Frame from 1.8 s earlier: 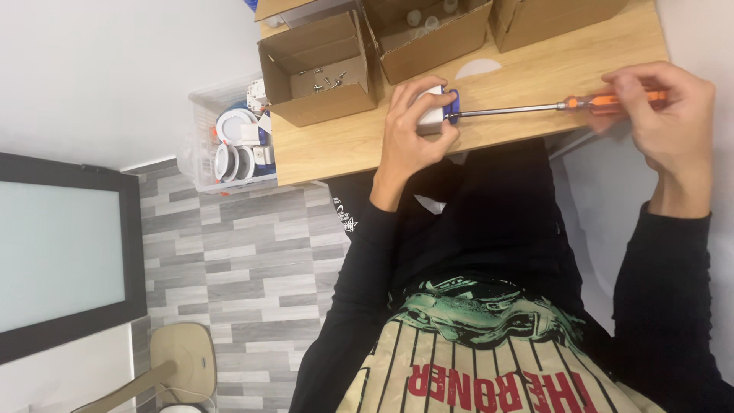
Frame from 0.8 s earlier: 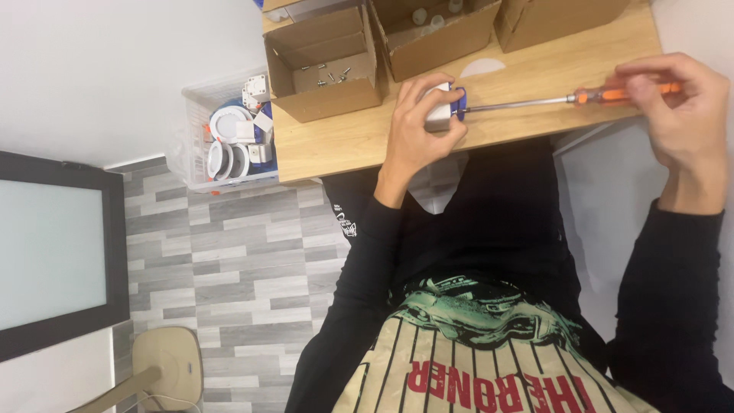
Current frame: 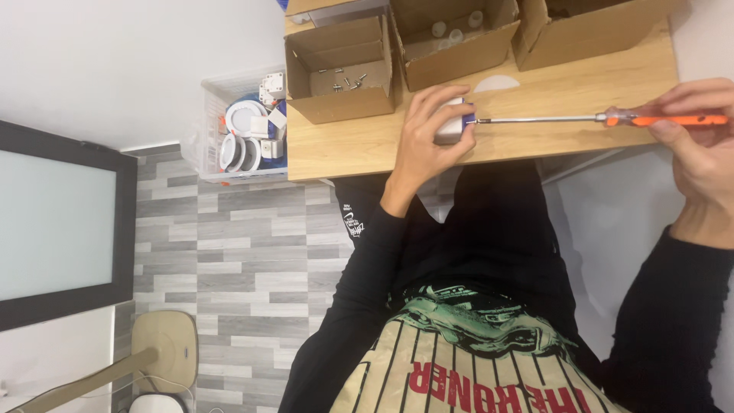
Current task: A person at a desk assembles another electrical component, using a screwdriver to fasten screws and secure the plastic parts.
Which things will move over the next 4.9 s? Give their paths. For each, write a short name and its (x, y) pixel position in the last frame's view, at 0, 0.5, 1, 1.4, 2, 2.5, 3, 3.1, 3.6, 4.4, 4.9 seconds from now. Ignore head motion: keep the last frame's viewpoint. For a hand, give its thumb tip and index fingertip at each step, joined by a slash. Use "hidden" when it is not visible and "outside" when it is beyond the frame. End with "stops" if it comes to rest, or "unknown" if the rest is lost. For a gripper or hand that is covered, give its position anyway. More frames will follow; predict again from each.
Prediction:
orange-handled screwdriver: (600, 117) (611, 107) (613, 116) (615, 136) (600, 151) (586, 160) (590, 155) (590, 155) (585, 154) (582, 141) (584, 148)
blue socket with flip lid and black back: (468, 119) (471, 110) (476, 106) (476, 108) (473, 94) (472, 98) (475, 95) stops
white plastic socket housing: (450, 122) (452, 111) (451, 107) (453, 109) (454, 98) stops
small silver screw: (471, 122) (462, 104) (346, 46) hidden hidden hidden hidden hidden hidden hidden hidden
small silver screw: hidden hidden hidden hidden (471, 116) (471, 164) (474, 160) (474, 160) (474, 157) (473, 146) (472, 151)
left hand: (471, 122)/(474, 113) (458, 106)/(458, 99) (350, 54)/(337, 56) (481, 135)/(455, 85) (486, 119)/(468, 103) (480, 117)/(472, 104) (482, 111)/(475, 103) stops
right hand: (654, 120)/(671, 110) (665, 115)/(682, 109) (669, 132)/(677, 113) (693, 136)/(682, 123) (677, 149)/(673, 134) (654, 156)/(655, 144) (665, 149)/(660, 136) (664, 146)/(655, 136) (635, 160)/(646, 144) (633, 146)/(634, 127) (629, 155)/(647, 136)

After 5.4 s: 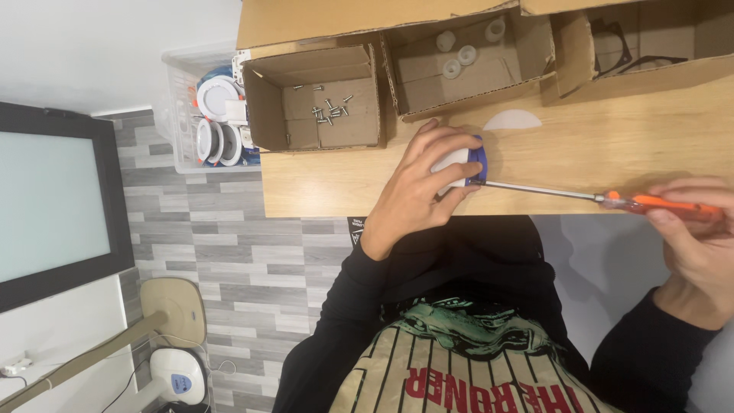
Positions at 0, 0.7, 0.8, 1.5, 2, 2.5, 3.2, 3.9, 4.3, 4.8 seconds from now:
orange-handled screwdriver: (599, 198) (601, 196) (599, 195) (599, 198) (599, 196) (601, 198) (606, 195) (604, 186) (610, 185) (608, 168)
blue socket with flip lid and black back: (478, 162) (477, 161) (479, 161) (476, 162) (475, 160) (473, 161) (470, 160) (473, 162) (473, 161) (471, 147)
white plastic socket housing: (453, 166) (452, 167) (452, 167) (451, 167) (451, 166) (450, 166) (447, 166) (450, 168) (449, 167) (442, 151)
left hand: (481, 182)/(479, 172) (470, 180)/(478, 173) (469, 180)/(478, 173) (465, 183)/(474, 175) (461, 184)/(470, 178) (458, 184)/(467, 177) (457, 182)/(463, 177) (461, 185)/(468, 178) (467, 181)/(470, 176) (473, 178)/(480, 170)
right hand: (650, 207)/(670, 199) (646, 214)/(675, 197) (669, 208)/(665, 186) (671, 209)/(664, 188) (644, 211)/(674, 201) (660, 206)/(673, 196) (664, 210)/(680, 189) (669, 196)/(665, 172) (675, 198)/(682, 186) unknown

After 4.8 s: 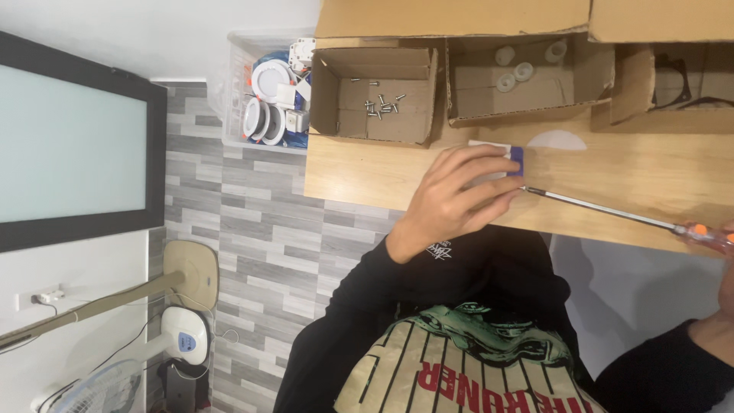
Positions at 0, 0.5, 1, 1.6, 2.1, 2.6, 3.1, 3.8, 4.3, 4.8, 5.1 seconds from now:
orange-handled screwdriver: (646, 209) (646, 190) (627, 199) (616, 189) (620, 194) (628, 193) (628, 193) (643, 180) outside outside outside
blue socket with flip lid and black back: (516, 162) (518, 171) (515, 182) (514, 182) (527, 212) (535, 215) (523, 217) outside outside outside outside
white plastic socket housing: (487, 162) (489, 168) (494, 175) (503, 195) (500, 180) stops
black square gasket: hidden hidden hidden (543, 185) (559, 219) (561, 213) outside (682, 86) stops
small silver screw: (522, 188) (377, 109) hidden hidden hidden hidden hidden hidden hidden hidden hidden
left hand: (513, 191)/(521, 185) (386, 108)/(368, 114) (508, 212)/(543, 146) (527, 210)/(542, 158) (539, 249)/(551, 205) (539, 249)/(541, 205) (449, 299)/(495, 188) unknown

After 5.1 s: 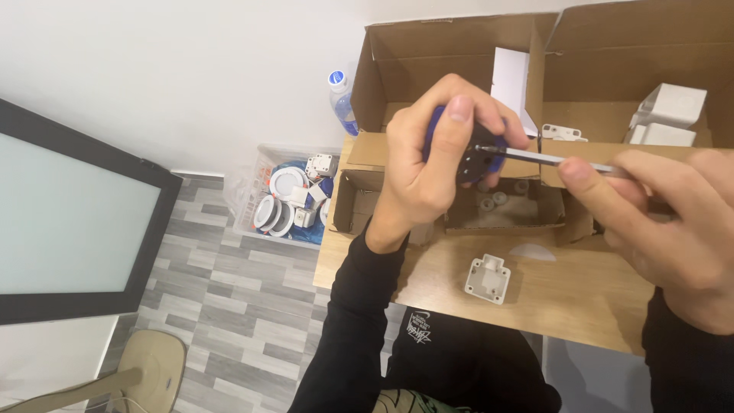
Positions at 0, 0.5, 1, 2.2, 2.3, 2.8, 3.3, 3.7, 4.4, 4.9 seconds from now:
orange-handled screwdriver: (631, 174) (639, 181) (635, 196) (626, 205) (626, 210) (606, 207) (598, 196) (658, 165) (725, 174) (676, 206)
blue socket with flip lid and black back: (468, 147) (471, 147) (457, 168) (443, 166) (436, 171) (454, 168) (459, 155) (418, 112) (479, 144) (547, 135)
left hand: (466, 100)/(491, 133) (473, 114)/(495, 132) (442, 134)/(483, 150) (426, 144)/(468, 149) (409, 142)/(455, 150) (439, 135)/(477, 153) (437, 120)/(478, 134) (394, 122)/(430, 86) (526, 187)/(470, 89) (539, 192)/(577, 45)
right hand: (621, 175)/(567, 161) (626, 173)/(565, 163) (629, 206)/(569, 181) (631, 191)/(562, 188) (627, 193)/(563, 192) (592, 203)/(541, 194) (600, 180)/(527, 187) (625, 148)/(598, 145) (664, 155)/(687, 111) (576, 204)/(640, 121)

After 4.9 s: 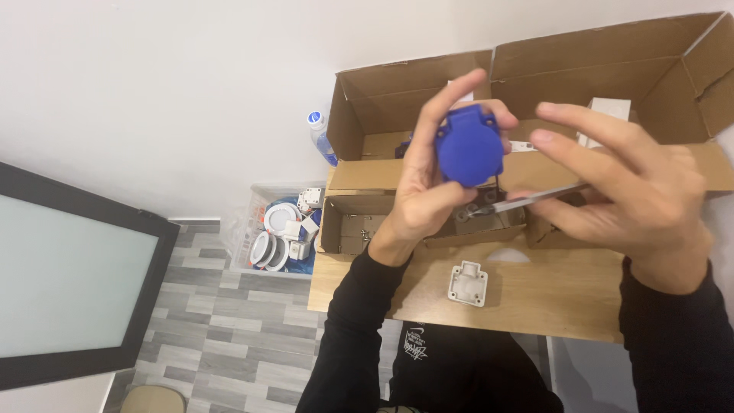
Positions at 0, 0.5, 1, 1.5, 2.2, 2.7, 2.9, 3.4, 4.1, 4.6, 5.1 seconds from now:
orange-handled screwdriver: (568, 190) (556, 183) (549, 194) (598, 145) (553, 212) (636, 169) (590, 210) (554, 210) (557, 209) (563, 203) (571, 206)
blue socket with flip lid and black back: (469, 147) (506, 151) (496, 163) (488, 166) (493, 173) (491, 178) (489, 170) (490, 168) (494, 165) stops
left hand: (474, 193)/(475, 79) (493, 173)/(522, 98) (463, 140)/(508, 109) (459, 130)/(497, 147) (464, 155)/(496, 131) (467, 146)/(487, 171) (462, 141)/(483, 156) (468, 167)/(489, 141) (479, 177)/(489, 131) (496, 175)/(499, 130) (498, 167)/(501, 132)
right hand: (507, 201)/(539, 130) (504, 167)/(531, 125) (498, 209)/(515, 140) (582, 151)/(529, 141) (481, 206)/(514, 163) (596, 168)/(539, 152) (533, 215)/(533, 164) (486, 191)/(505, 167) (483, 209)/(516, 166) (493, 216)/(532, 150) (493, 204)/(524, 155)

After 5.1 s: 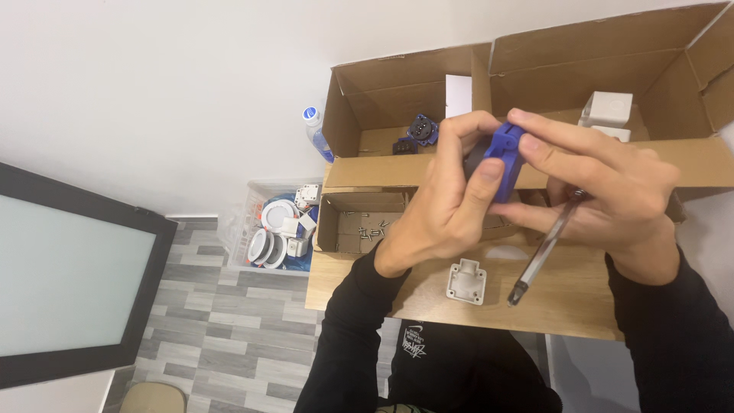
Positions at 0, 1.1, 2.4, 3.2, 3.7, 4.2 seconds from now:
orange-handled screwdriver: (571, 204) (571, 208) (571, 206) (577, 209) (601, 208) (598, 203)
left hand: (496, 165)/(499, 128) (498, 161)/(497, 133) (493, 161)/(496, 127) (492, 182)/(499, 132) (519, 194)/(501, 129) (493, 171)/(502, 128)
right hand: (491, 203)/(522, 152) (487, 207)/(520, 152) (490, 205)/(521, 149) (493, 206)/(528, 158) (532, 193)/(542, 128) (533, 166)/(536, 140)

